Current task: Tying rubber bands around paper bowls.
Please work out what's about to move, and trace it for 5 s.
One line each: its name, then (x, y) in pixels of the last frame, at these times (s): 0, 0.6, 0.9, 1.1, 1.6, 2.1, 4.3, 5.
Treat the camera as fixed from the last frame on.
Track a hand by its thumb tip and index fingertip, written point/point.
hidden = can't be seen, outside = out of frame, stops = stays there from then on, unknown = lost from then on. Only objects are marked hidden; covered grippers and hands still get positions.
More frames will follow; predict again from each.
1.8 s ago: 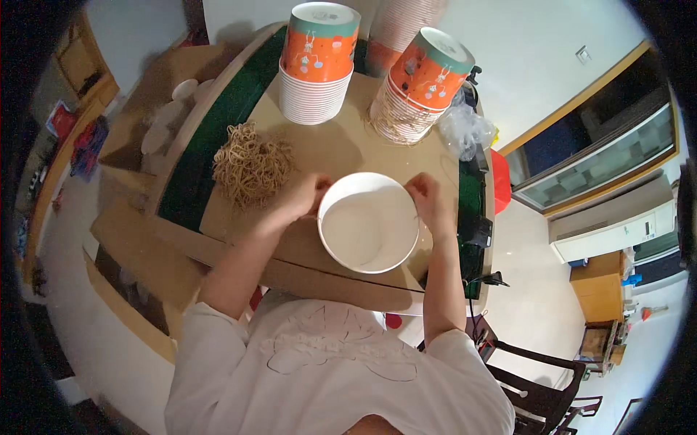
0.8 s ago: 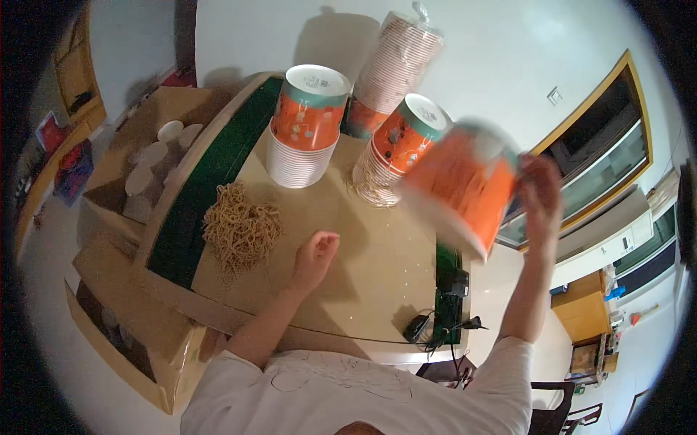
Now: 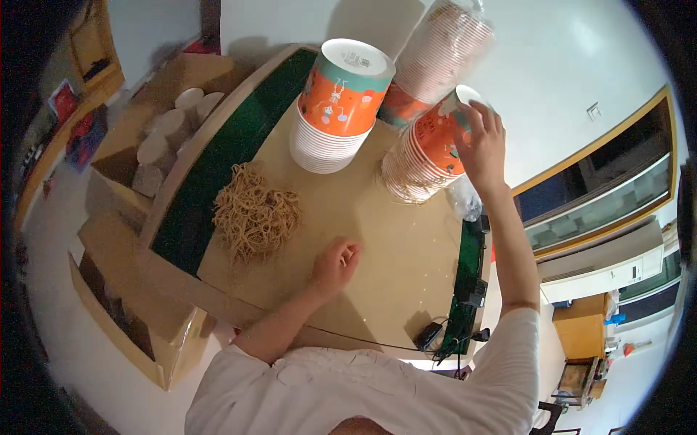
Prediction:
orange paper bowl: (345, 88) (350, 87) (359, 63) (374, 43) (396, 207) (424, 235) (409, 266) (409, 266)
orange paper bowl: hidden hidden hidden hidden (334, 215) (378, 234) (362, 193) (362, 193)
tan rubber band string: hidden hidden hidden hidden hidden hidden (307, 212) (307, 230)
left hand: (357, 256)/(356, 248) (362, 257)/(360, 251) (362, 255)/(360, 249) (360, 251)/(359, 245) (323, 242)/(334, 245) (363, 253)/(368, 248) (296, 218)/(298, 213) (303, 226)/(305, 218)
right hand: (461, 132)/(462, 105) (379, 84)/(375, 71) (397, 60)/(395, 47) (431, 46)/(433, 30) (435, 247)/(449, 245) (455, 269)/(463, 269) (455, 325)/(456, 320) (310, 237)/(313, 228)

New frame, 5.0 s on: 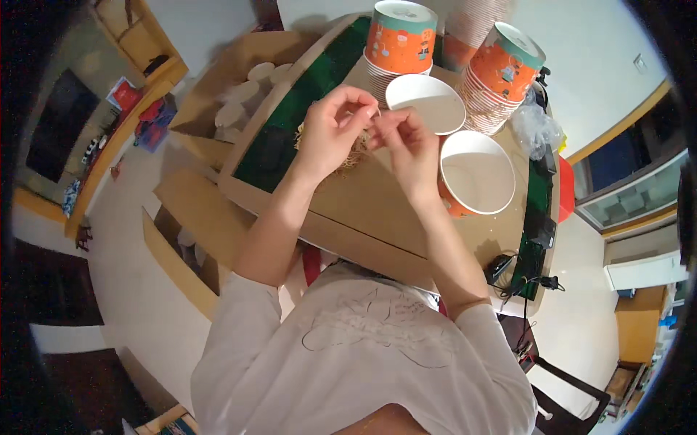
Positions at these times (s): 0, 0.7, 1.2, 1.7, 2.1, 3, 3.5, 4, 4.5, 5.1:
orange paper bowl: (476, 174) (476, 174) (466, 186) (444, 178) (440, 176) (423, 180) stops
tan rubber band string: (376, 115) (560, 259) (475, 227) (449, 239) (447, 239) (457, 224) (449, 228) (441, 234) (440, 228) (446, 229)
left hand: (373, 111)/(374, 105) (352, 192)/(359, 185) (456, 219)/(466, 213) (447, 219)/(457, 211) (449, 213)/(452, 209) (448, 194)/(449, 197) (431, 236)/(434, 227) (433, 245)/(430, 240) (447, 208)/(444, 206) (454, 202)/(451, 203)
right hand: (378, 120)/(381, 114) (616, 251)/(613, 245) (472, 232)/(471, 233) (453, 222)/(451, 224) (452, 218)/(449, 220) (458, 207)/(462, 201) (456, 196)/(457, 199) (455, 207)/(457, 207) (454, 214)/(456, 212) (457, 215)/(460, 200)

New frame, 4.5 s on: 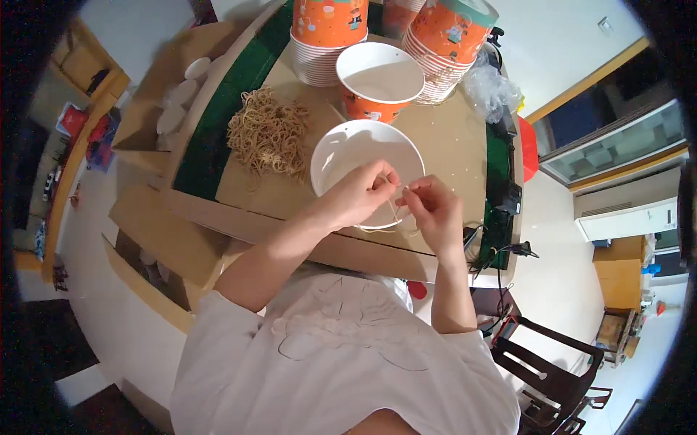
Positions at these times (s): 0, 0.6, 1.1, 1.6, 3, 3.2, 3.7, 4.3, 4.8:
tan rubber band string: (392, 213) (399, 213) (402, 207) (416, 197) (382, 217) (381, 219) (382, 220) (389, 199) (394, 183)
left hand: (397, 190)/(394, 188) (404, 182)/(400, 183) (404, 191)/(399, 188) (408, 206)/(402, 204) (402, 182)/(403, 190) (399, 181)/(401, 183) (393, 186)/(392, 186) (389, 176)/(388, 173) (389, 173)/(386, 170)
right hand: (406, 195)/(409, 193) (409, 196)/(411, 179) (407, 192)/(410, 188) (423, 172)/(425, 171) (409, 191)/(409, 187) (407, 197)/(406, 182) (401, 192)/(401, 186) (395, 190)/(400, 187) (397, 185)/(400, 184)

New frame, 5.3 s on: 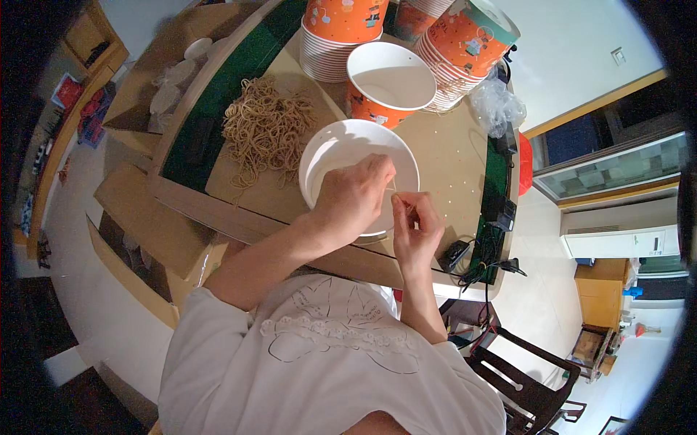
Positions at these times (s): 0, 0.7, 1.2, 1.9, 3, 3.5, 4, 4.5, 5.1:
orange paper bowl: (358, 176) (358, 176) (358, 176) (362, 178) (411, 187) (397, 187) (401, 178) stops
tan rubber band string: (394, 189) (397, 197) (402, 218) (383, 203) (386, 220) (349, 207) (361, 199) (372, 190) (384, 161)
left hand: (384, 179)/(387, 175) (385, 194)/(382, 188) (398, 212)/(395, 209) (365, 190)/(366, 187) (378, 216)/(385, 216) (343, 226)/(350, 226) (349, 217)/(350, 206) (392, 258)/(404, 246) (406, 216)/(411, 211)
right hand: (397, 201)/(398, 200) (412, 194)/(413, 189) (404, 220)/(405, 214) (400, 237)/(401, 223) (428, 231)/(431, 210) (419, 243)/(410, 240) (463, 242)/(466, 245) (406, 254)/(411, 248) (400, 237)/(397, 236)

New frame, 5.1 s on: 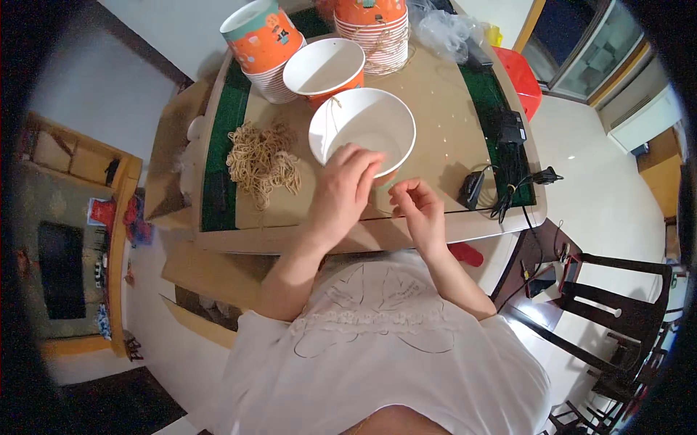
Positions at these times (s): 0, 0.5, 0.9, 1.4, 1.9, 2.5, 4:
orange paper bowl: (363, 137) (360, 136) (344, 153) stops
tan rubber band string: (328, 133) (329, 130) (389, 165) (383, 164) (392, 171) (323, 154) (312, 160)
left hand: (375, 167)/(377, 161) (381, 170)/(391, 163) (385, 158)/(383, 158) (378, 152)/(385, 156) (383, 184)/(384, 181) (388, 180)/(383, 174) (382, 172)/(386, 166)
right hand: (395, 191)/(394, 192) (397, 177)/(392, 178) (395, 186)/(392, 183) (392, 163)/(393, 157) (398, 163)/(394, 161) (399, 171)/(395, 167) (399, 174)/(399, 170)

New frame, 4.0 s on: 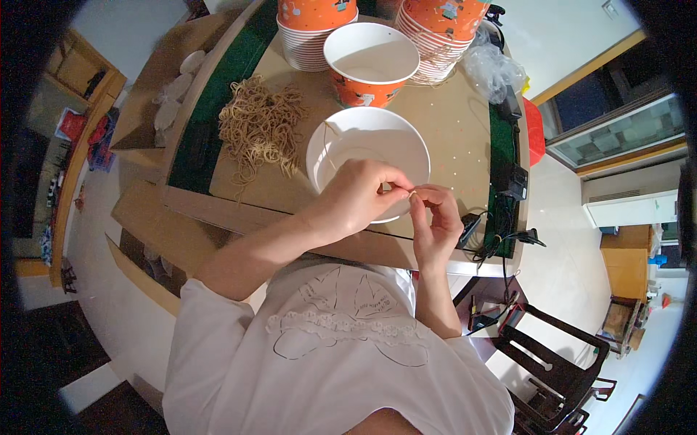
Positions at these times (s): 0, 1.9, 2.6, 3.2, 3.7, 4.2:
orange paper bowl: (368, 163) (368, 163) (368, 163) (397, 194) (403, 197) (406, 203)
tan rubber band string: (329, 152) (407, 181) (333, 144) (409, 172) hidden hidden
left hand: (402, 194)/(406, 188) (403, 171)/(398, 168) (423, 195)/(419, 194) (364, 151)/(371, 117) (369, 156)/(372, 155) (368, 181)/(367, 187)
right hand: (414, 199)/(416, 196) (406, 196)/(409, 194) (421, 202)/(426, 199) (443, 195)/(446, 188) (455, 159)/(452, 159) (438, 196)/(429, 184)

